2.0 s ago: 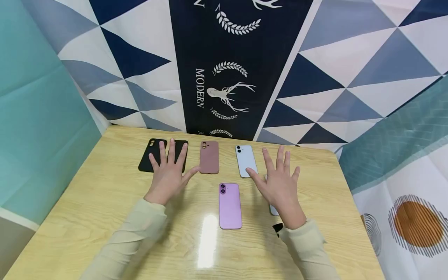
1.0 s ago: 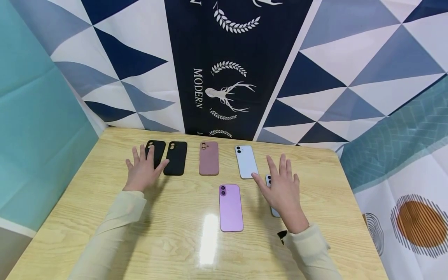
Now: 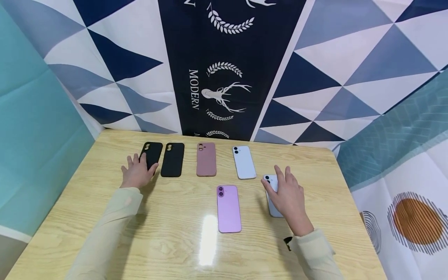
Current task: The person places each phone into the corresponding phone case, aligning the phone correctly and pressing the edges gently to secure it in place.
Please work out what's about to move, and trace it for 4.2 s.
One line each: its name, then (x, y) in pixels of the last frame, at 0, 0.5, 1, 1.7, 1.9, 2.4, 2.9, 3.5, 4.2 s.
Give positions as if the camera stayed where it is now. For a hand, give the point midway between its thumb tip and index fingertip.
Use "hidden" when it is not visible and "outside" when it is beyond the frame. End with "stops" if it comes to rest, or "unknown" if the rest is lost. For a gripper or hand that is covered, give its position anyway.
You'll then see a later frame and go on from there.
left hand: (157, 158) (156, 159) (155, 160) (154, 162) (154, 162) (155, 163) (155, 163) (154, 165) (148, 160)
right hand: (278, 173) (281, 176) (283, 178) (286, 181) (286, 182) (288, 187) (287, 195) stops

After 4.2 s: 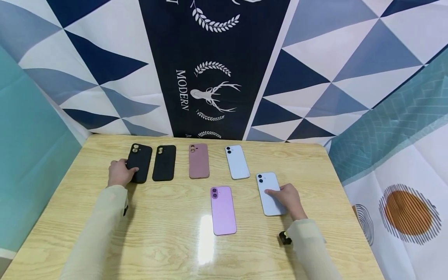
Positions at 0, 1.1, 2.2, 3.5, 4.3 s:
black phone case: (139, 163) (137, 169) (148, 164) (187, 167) (205, 171)
light blue phone: (270, 194) (270, 192) (267, 189) (255, 182) (248, 180)
left hand: (138, 164) (135, 169) (146, 164) (184, 168) (202, 172)
right hand: (280, 194) (286, 187) (283, 184) (271, 178) (266, 176)

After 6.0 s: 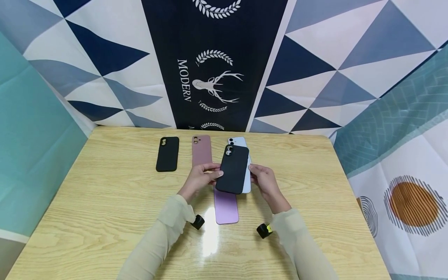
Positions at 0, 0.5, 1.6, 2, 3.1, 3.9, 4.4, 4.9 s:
black phone case: (232, 169) (233, 170) (235, 169) (234, 170) (235, 176) (232, 181) (231, 179) (223, 163)
left hand: (229, 170) (231, 171) (233, 176) (231, 177) (232, 185) (226, 174) (224, 173) (215, 162)
right hand: (255, 167) (255, 167) (253, 166) (252, 165) (247, 169) (245, 172) (245, 170) (242, 179)

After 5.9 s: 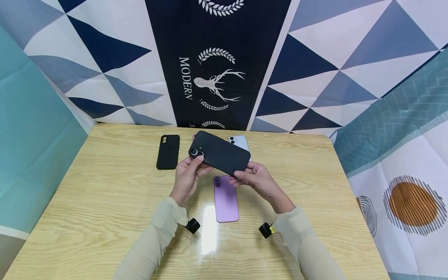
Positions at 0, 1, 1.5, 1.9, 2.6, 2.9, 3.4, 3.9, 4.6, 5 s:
left hand: (211, 156) (211, 161) (207, 162) (204, 163) (201, 166) (200, 164) (198, 164) (199, 164) (200, 165) (199, 161)
right hand: (242, 172) (247, 158) (245, 154) (243, 153) (240, 154) (241, 153) (242, 154) stops

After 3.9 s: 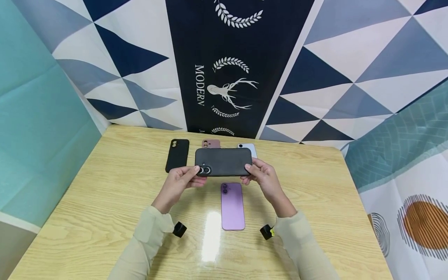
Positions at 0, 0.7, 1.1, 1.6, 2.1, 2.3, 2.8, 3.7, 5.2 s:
black phone case: (223, 162) (224, 161) (224, 162) (221, 164) (220, 164) (219, 165) (217, 170) (223, 180) (234, 157)
left hand: (209, 170) (210, 170) (210, 166) (211, 167) (214, 167) (213, 166) (211, 165) (219, 170) (227, 177)
right hand: (252, 163) (252, 164) (252, 165) (249, 168) (247, 172) (245, 172) (245, 181) (237, 171) (248, 158)

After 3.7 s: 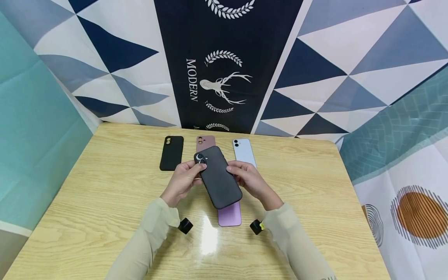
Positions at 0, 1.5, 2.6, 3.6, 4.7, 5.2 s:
black phone case: (218, 177) (228, 154) (230, 153) (226, 153) (220, 152) (221, 150)
left hand: (214, 167) (221, 174) (223, 169) (217, 165) (210, 161) (210, 158)
right hand: (231, 168) (242, 154) (229, 171) (241, 158) (250, 156) (257, 157)

